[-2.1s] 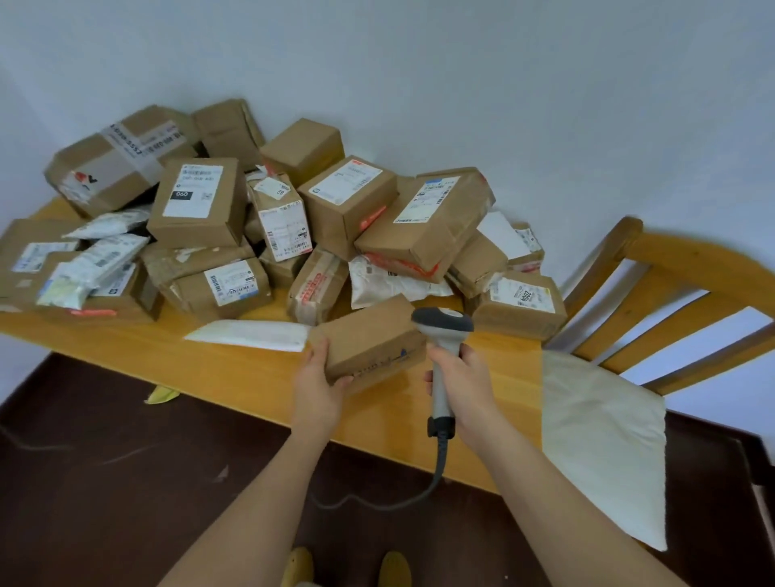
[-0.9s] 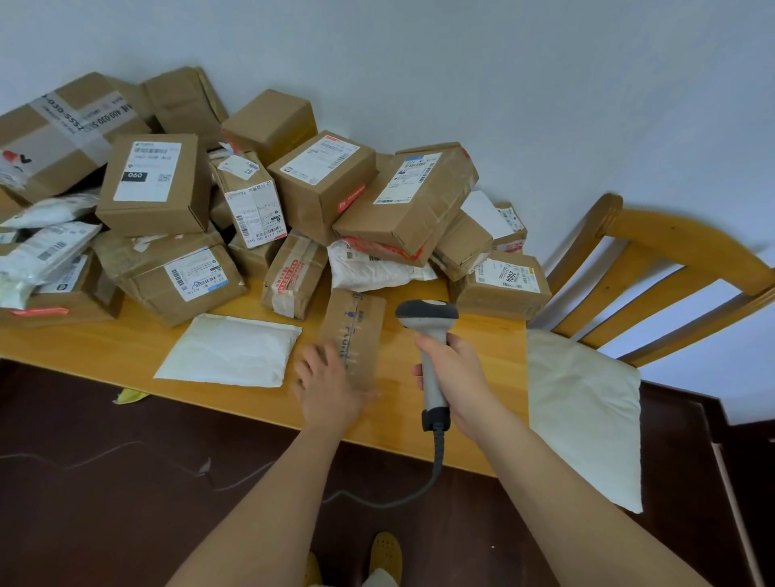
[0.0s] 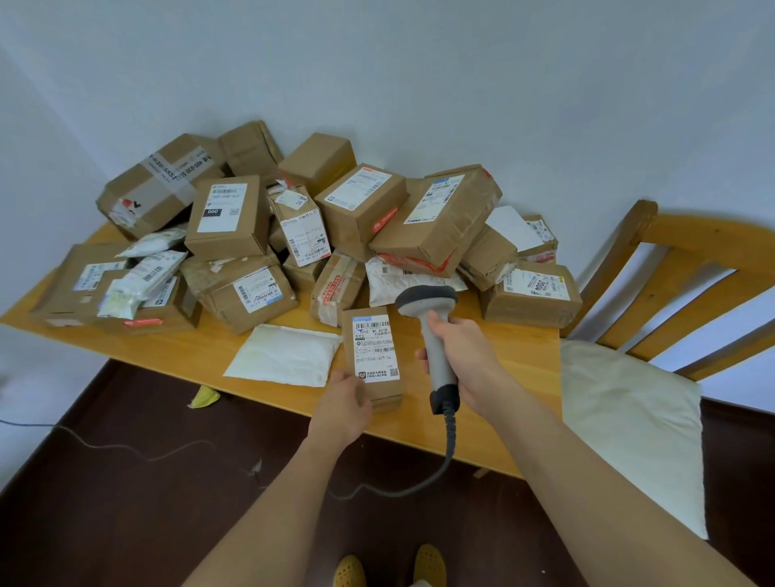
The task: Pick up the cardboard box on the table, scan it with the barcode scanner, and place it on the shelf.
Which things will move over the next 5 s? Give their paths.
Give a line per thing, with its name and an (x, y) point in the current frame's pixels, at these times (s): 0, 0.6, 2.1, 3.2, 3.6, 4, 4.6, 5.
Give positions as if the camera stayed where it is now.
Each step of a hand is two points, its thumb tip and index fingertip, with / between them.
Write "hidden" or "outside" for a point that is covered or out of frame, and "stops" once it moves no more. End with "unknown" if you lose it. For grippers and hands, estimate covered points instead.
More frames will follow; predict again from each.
grey corded barcode scanner: (434, 329) (429, 323) (424, 354) (150, 451) hidden hidden hidden hidden
small narrow cardboard box: (372, 355) (377, 354) (375, 355) (18, 501) hidden hidden hidden hidden
left hand: (365, 390)/(365, 383) (347, 399)/(368, 387) (360, 367)/(344, 366) (39, 549)/(27, 528) unknown
right hand: (426, 312)/(423, 324) (422, 304)/(419, 317) (400, 365)/(412, 352) (125, 511)/(125, 463) unknown

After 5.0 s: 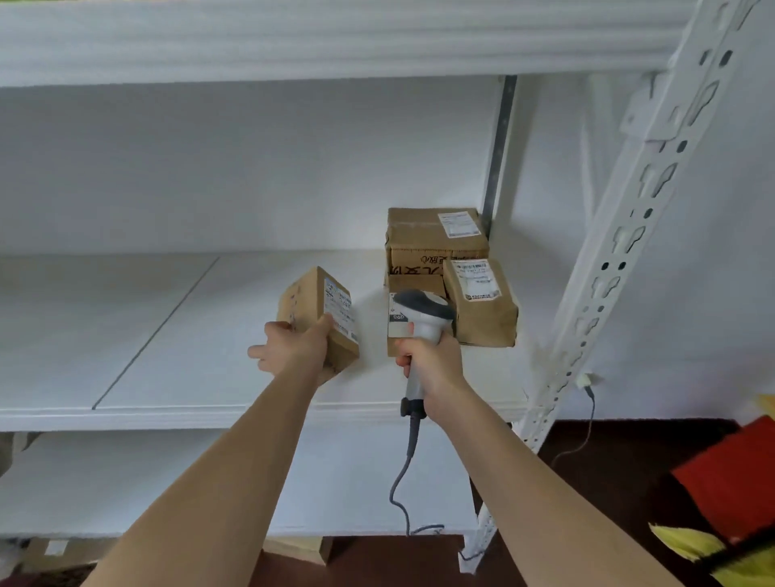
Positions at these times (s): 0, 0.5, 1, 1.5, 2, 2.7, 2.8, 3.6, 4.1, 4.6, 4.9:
grey corded barcode scanner: (423, 334) (395, 275) (409, 267) (438, 274) (548, 361) hidden hidden hidden hidden hidden hidden
small narrow cardboard box: (320, 321) (350, 263) (359, 242) (361, 240) (366, 255) stops
left hand: (328, 316)/(292, 330) (355, 260)/(336, 264) (359, 266)/(360, 262) (370, 272)/(372, 261) (422, 320)/(436, 321) outside outside unknown
right hand: (401, 345)/(407, 336) (372, 280)/(377, 278) (391, 278)/(396, 272) (414, 280)/(423, 271) (507, 367)/(516, 353) unknown

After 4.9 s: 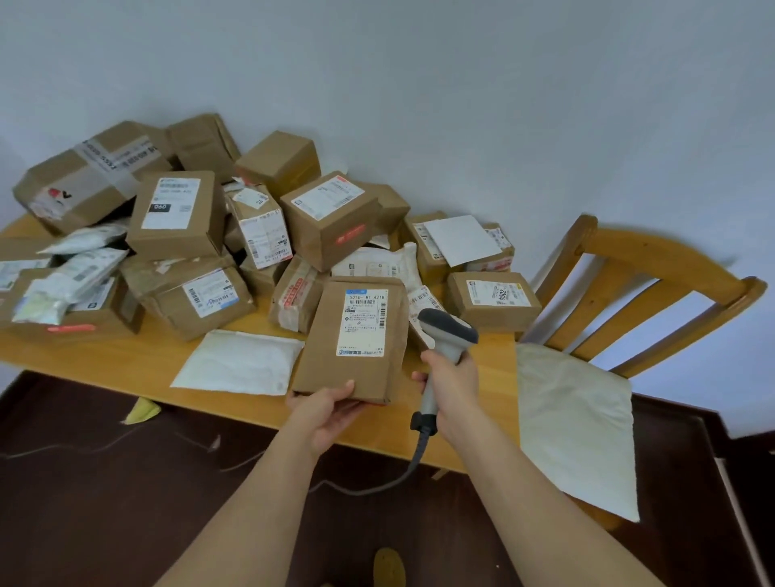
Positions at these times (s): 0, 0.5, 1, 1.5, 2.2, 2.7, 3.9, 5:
grey corded barcode scanner: (443, 353) (430, 369) (431, 352) (444, 351) (430, 389) (423, 385) hidden hidden
wide cardboard box with red tape: (354, 339) (368, 376) (377, 391) (377, 391) (370, 382) (365, 391) hidden hidden
left hand: (360, 388)/(327, 375) (358, 423)/(336, 428) (334, 428)/(323, 434) (316, 411)/(305, 409) (341, 398)/(332, 405) (344, 412)/(321, 401) unknown
right hand: (424, 353)/(436, 344) (412, 366)/(418, 361) (416, 338)/(416, 347) (428, 332)/(431, 336) (407, 399)/(415, 386) (400, 403)/(406, 386) unknown

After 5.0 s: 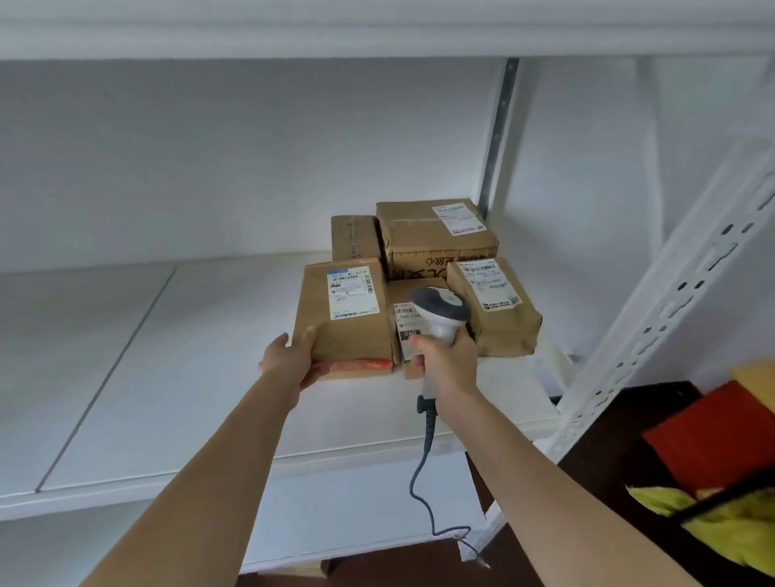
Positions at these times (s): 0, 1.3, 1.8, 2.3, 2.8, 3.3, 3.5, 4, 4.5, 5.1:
grey corded barcode scanner: (440, 333) hidden hidden outside hidden hidden hidden hidden hidden hidden
left hand: (309, 325)/(294, 339) outside outside outside outside outside outside outside outside outside

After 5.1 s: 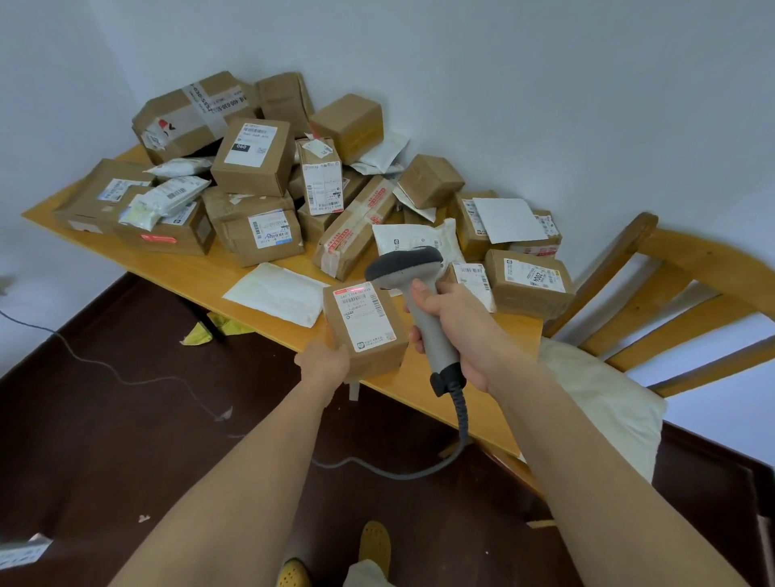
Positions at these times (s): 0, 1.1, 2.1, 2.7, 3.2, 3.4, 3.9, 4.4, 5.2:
grey corded barcode scanner: (418, 300) outside hidden hidden hidden hidden hidden hidden hidden
cardboard box with red-cornered label: (366, 328) outside hidden hidden hidden hidden hidden hidden hidden
left hand: (345, 344)/(325, 345) outside unknown
right hand: (406, 284)/(404, 293) outside unknown

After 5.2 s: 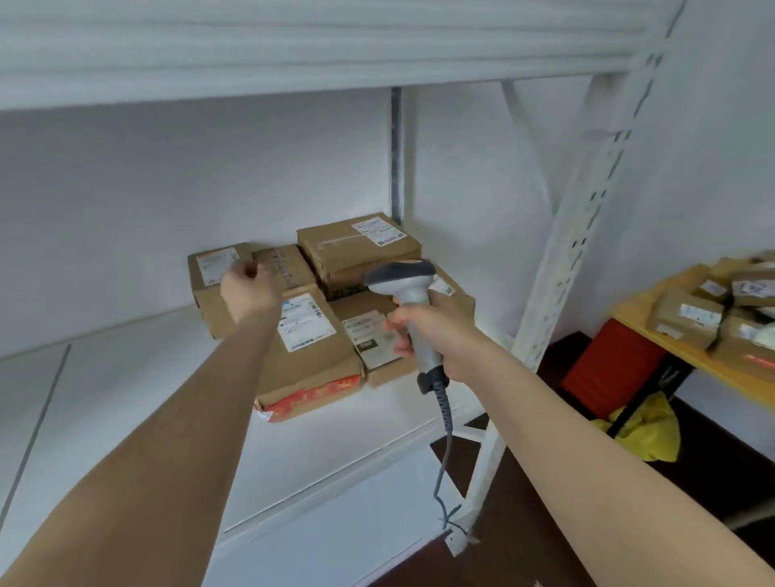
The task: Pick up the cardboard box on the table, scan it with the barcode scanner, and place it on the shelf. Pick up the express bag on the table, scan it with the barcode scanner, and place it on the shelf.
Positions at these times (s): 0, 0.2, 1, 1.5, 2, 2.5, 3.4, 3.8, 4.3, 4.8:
grey corded barcode scanner: (411, 306) (581, 327) outside outside outside outside outside outside outside outside
left hand: (252, 272)/(264, 274) (434, 275)/(436, 283) outside outside outside outside outside outside outside outside
right hand: (389, 322)/(392, 311) (562, 351)/(551, 328) outside outside outside outside outside outside outside outside

